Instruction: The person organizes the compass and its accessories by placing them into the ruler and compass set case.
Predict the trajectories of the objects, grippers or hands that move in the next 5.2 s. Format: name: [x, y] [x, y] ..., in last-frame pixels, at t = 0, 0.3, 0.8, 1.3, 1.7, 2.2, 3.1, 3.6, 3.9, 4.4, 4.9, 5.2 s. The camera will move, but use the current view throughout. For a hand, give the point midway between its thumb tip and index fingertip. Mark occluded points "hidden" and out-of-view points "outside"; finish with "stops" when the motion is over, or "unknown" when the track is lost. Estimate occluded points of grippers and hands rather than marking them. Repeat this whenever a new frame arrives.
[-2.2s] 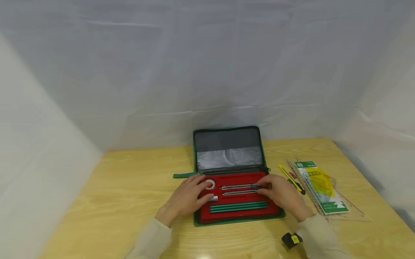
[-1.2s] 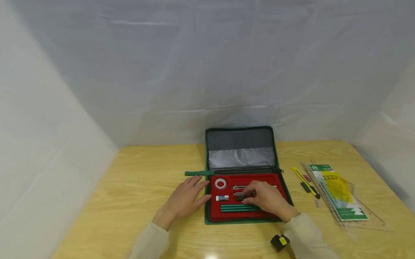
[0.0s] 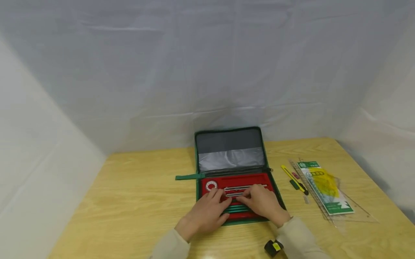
small green case: [294, 185] [294, 185] [294, 185] [294, 185] [294, 185] [294, 185] [294, 185] [292, 183] [292, 182] [289, 180] [271, 183] [260, 192]
left hand: [225, 204] [221, 204] [221, 203] [221, 197] [225, 192] [233, 191] unknown
right hand: [233, 199] [229, 199] [230, 198] [232, 196] [246, 187] [268, 179] [287, 183] [286, 185] [286, 185] [282, 181] [265, 184] [255, 191]

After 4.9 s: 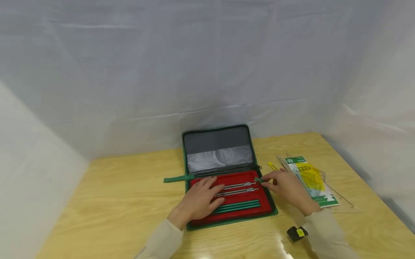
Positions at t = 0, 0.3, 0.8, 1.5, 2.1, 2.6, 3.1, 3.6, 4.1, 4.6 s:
small green case: [259, 181] [249, 190] [237, 198] [231, 199] [231, 199] [232, 198] [233, 199] [233, 198] [233, 198] hidden
left hand: [218, 190] [214, 191] [209, 193] unknown
right hand: [255, 182] [244, 189] [233, 196] [227, 196] [232, 196] [231, 200] [232, 199] [245, 187] [264, 179] [277, 176]

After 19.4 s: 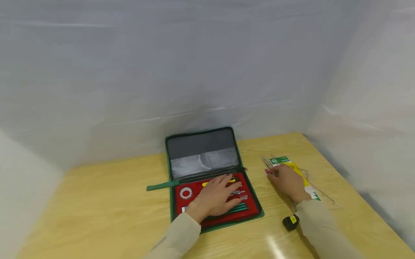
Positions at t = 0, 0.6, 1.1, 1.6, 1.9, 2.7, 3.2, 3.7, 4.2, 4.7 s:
small pink sharpener: [268, 172] [268, 174] [258, 175] [241, 194] [238, 196] stops
left hand: [235, 190] [235, 190] [217, 187] [204, 190] unknown
right hand: [261, 173] [260, 174] [252, 176] [235, 193] [231, 197] stops

